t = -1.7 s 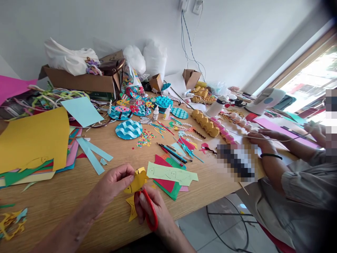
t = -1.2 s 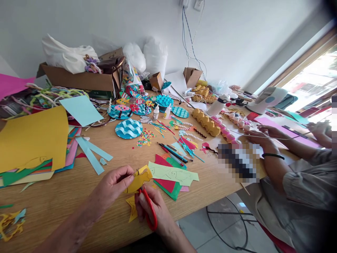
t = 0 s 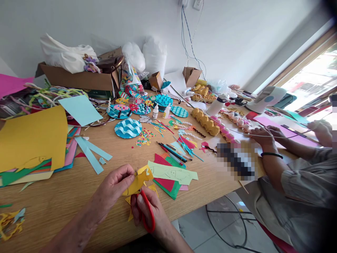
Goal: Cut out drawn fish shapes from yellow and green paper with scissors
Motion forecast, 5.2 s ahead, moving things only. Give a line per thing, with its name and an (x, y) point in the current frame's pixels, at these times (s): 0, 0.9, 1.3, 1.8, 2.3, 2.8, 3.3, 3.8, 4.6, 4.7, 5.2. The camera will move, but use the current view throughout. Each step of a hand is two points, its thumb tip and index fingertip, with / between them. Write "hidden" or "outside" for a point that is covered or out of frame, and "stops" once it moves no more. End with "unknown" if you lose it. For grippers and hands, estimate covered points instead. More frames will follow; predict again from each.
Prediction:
red-handled scissors: (146, 206) (146, 207) (147, 207) (147, 208) (147, 208) (145, 210) (141, 212) (138, 213) (138, 217) (138, 217) (140, 183)
yellow paper fish cutout: (136, 182) (138, 183) (137, 185) (134, 186) (133, 188) (128, 192) (117, 194) (108, 199) (103, 203) (102, 204) (106, 193)
yellow paper offcut: hidden hidden hidden hidden hidden hidden (149, 189) (143, 187) (141, 186) (141, 186) (136, 195)
left hand: (136, 175)/(132, 184) (137, 175)/(133, 184) (136, 176)/(132, 186) (136, 176)/(130, 185) (134, 177)/(129, 184) (132, 181)/(125, 187) (125, 183)/(119, 186) (120, 186)/(114, 188) (118, 190)/(111, 191) (117, 191)/(110, 192) (117, 182)/(108, 187)
right hand: (140, 193)/(135, 207) (140, 192)/(140, 209) (140, 193)/(139, 209) (139, 194)/(139, 211) (136, 194)/(142, 212) (132, 203)/(144, 213) (128, 205)/(138, 214) (123, 207)/(136, 220) (121, 210)/(140, 219) (122, 210)/(141, 220) (124, 191)/(132, 184)

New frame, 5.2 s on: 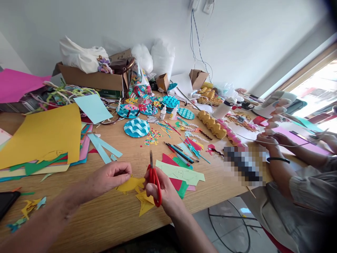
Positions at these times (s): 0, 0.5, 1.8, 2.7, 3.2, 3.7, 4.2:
red-handled scissors: (154, 180) (145, 156) (143, 156) (185, 163) (169, 185) (159, 191) (162, 187)
yellow paper fish cutout: (130, 185) (126, 163) hidden (45, 156) stops
yellow paper offcut: (144, 197) (144, 197) (144, 197) (151, 190) (148, 179) (152, 187) (144, 186)
left hand: (132, 177)/(123, 182) (119, 151)/(121, 159) unknown
right hand: (141, 186)/(145, 181) (135, 163)/(139, 157) (134, 160)/(138, 159) (172, 163)/(175, 164) (167, 189)/(171, 190) (157, 194)/(159, 193) (154, 192)/(157, 189)

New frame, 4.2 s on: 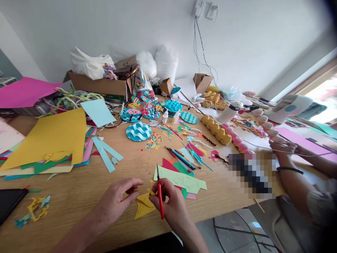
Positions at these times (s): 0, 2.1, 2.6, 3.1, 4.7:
red-handled scissors: (160, 193) (158, 196) (155, 197) (156, 196) (171, 186)
yellow paper offcut: (141, 191) (63, 205) (81, 203) (61, 204) (71, 201)
left hand: (138, 191)/(145, 190) (61, 190)/(68, 194) (71, 190)/(78, 193) (55, 192)/(65, 192) unknown
right hand: (151, 198)/(154, 196) (151, 203)/(152, 199) (147, 204)/(150, 200) (148, 204)/(149, 200) (162, 191)/(165, 189)

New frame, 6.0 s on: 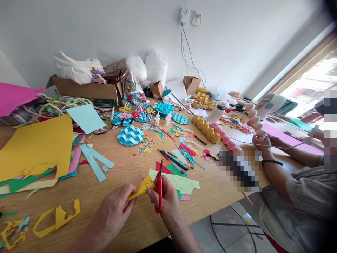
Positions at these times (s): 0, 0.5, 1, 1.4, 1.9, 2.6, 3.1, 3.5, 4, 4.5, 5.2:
red-handled scissors: (160, 188) (146, 183) (142, 180) (140, 178) (135, 210) (134, 211) (135, 211) (135, 212) (138, 214) stops
yellow paper rectangle with drawn fish: (142, 188) (130, 191) (122, 181) (118, 174) (95, 160) (97, 165) (99, 166) (101, 166) (104, 170) (105, 171) (110, 172)
left hand: (132, 197)/(136, 197) (133, 195)/(131, 193) (126, 180)/(127, 171) (126, 184)/(121, 193) (115, 171)/(115, 176) (117, 176)/(117, 180) (118, 177)/(118, 182) (120, 179)/(119, 183) (122, 181)/(121, 185) (122, 183)/(121, 186) (124, 185)/(123, 189)
right hand: (146, 191)/(154, 188) (137, 189)/(142, 185) (125, 187)/(136, 181) (126, 181)/(135, 180) (128, 206)/(136, 217) (127, 205)/(133, 217) (128, 205)/(138, 218) (127, 208)/(137, 220) (128, 207)/(137, 222) (130, 206)/(140, 223) (129, 207)/(139, 225)

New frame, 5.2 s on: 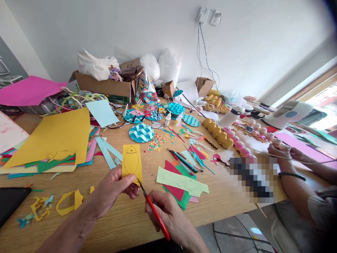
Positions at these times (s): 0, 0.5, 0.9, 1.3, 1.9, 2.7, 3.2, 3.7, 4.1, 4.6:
yellow paper rectangle with drawn fish: (132, 164) (132, 163) (132, 163) (134, 167) (136, 168) (135, 169) (135, 169) (138, 169) (138, 172) (136, 173)
left hand: (139, 178)/(137, 181) (140, 177)/(138, 181) (137, 176)/(136, 179) (138, 178)/(139, 180) (140, 181)/(141, 182) (139, 178)/(140, 182) (140, 174)/(139, 178) (145, 174)/(141, 174) (145, 176)/(143, 174) (146, 177)/(141, 176)
right hand: (143, 199)/(151, 218) (144, 199)/(153, 216) (141, 200)/(151, 216) (143, 201)/(152, 217) (144, 203)/(152, 217) (143, 203)/(152, 215) (144, 204)/(152, 216) (147, 197)/(139, 209) stops

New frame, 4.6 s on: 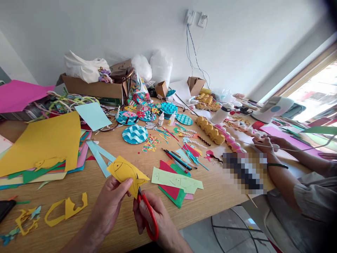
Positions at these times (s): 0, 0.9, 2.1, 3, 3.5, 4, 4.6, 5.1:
left hand: (138, 179)/(134, 177) (139, 180)/(133, 179) (135, 180)/(132, 179) (138, 182)/(134, 182) (137, 181)/(135, 180) (138, 183)/(132, 186) (138, 183)/(138, 182) (134, 181)/(131, 181)
right hand: (140, 198)/(135, 211) (139, 200)/(135, 212) (135, 197)/(137, 213) (135, 200)/(139, 216) (134, 201)/(141, 216) (133, 203)/(140, 216) (135, 201)/(142, 215) (132, 203)/(141, 216)

